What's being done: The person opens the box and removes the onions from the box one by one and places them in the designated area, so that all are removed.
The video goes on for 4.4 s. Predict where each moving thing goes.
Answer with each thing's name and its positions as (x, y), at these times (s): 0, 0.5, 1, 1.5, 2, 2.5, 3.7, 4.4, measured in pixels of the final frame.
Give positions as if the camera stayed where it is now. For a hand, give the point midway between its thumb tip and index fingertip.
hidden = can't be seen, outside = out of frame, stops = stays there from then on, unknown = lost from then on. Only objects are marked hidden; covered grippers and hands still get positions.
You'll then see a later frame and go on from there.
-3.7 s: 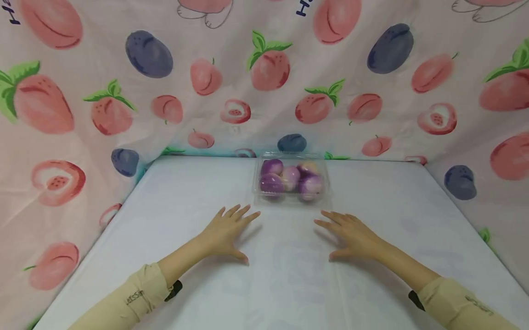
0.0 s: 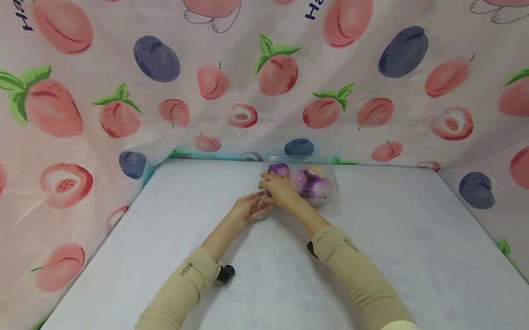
left hand: (262, 195) (261, 197) (262, 197) (261, 198) (259, 197) (257, 203) (306, 207) (310, 202)
right hand: (261, 196) (260, 197) (262, 195) (263, 197) (289, 199) (328, 206) (334, 201) (329, 203)

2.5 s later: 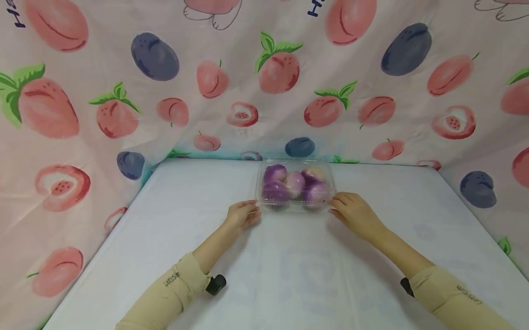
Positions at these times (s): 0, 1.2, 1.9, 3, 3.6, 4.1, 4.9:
left hand: (258, 204) (307, 207) (311, 202) (316, 205) (317, 205) (315, 208) (308, 212)
right hand: (331, 207) (336, 201) (331, 203) (332, 189) (336, 178) (335, 178) (339, 159)

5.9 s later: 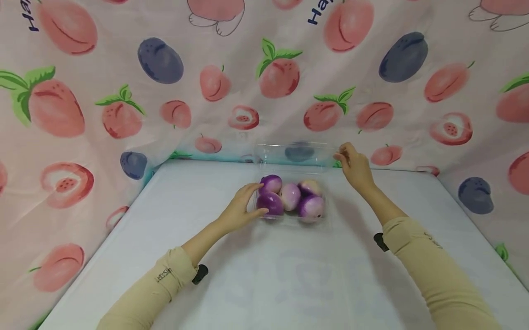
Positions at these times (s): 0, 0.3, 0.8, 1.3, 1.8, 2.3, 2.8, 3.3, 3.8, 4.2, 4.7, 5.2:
clear plastic clamshell box: (291, 192) (292, 194) (294, 196) (297, 199) (299, 204) (301, 209) stops
left hand: (267, 198) (266, 197) (267, 200) (268, 205) (271, 214) unknown
right hand: (338, 154) (340, 153) (342, 151) (339, 155) (340, 162) (339, 168) (333, 175) (332, 177) (332, 176) (329, 178) (324, 190) (323, 201)

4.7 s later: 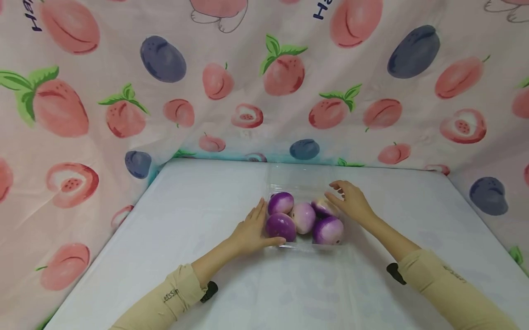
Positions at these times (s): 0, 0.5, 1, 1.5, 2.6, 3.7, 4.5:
cream-topped purple onion: (325, 207) (325, 207) (327, 210) (332, 204) (339, 175) (362, 190) (357, 201)
right hand: (330, 190) (328, 202) (329, 206) (330, 198) (345, 172) (363, 189) (356, 198)

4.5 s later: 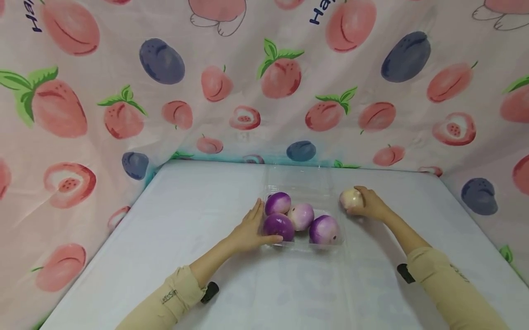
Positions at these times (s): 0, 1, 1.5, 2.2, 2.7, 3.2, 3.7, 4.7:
right hand: (352, 199) (347, 195) (344, 191) (326, 211) (326, 220) (324, 223) (323, 229) (331, 217)

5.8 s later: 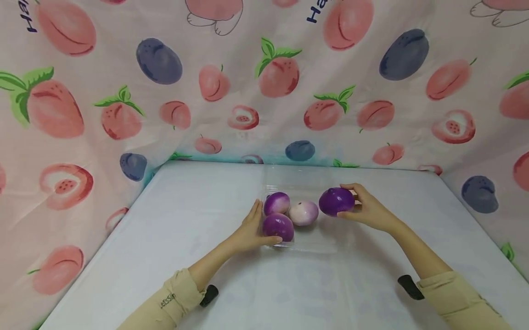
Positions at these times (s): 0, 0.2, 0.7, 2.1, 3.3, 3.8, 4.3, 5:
large purple and white onion: (336, 202) (339, 197) (354, 188) (383, 189) (379, 197) stops
right hand: (340, 200) (343, 198) (360, 189) (388, 189) (382, 196) (381, 196) (380, 197) (372, 189)

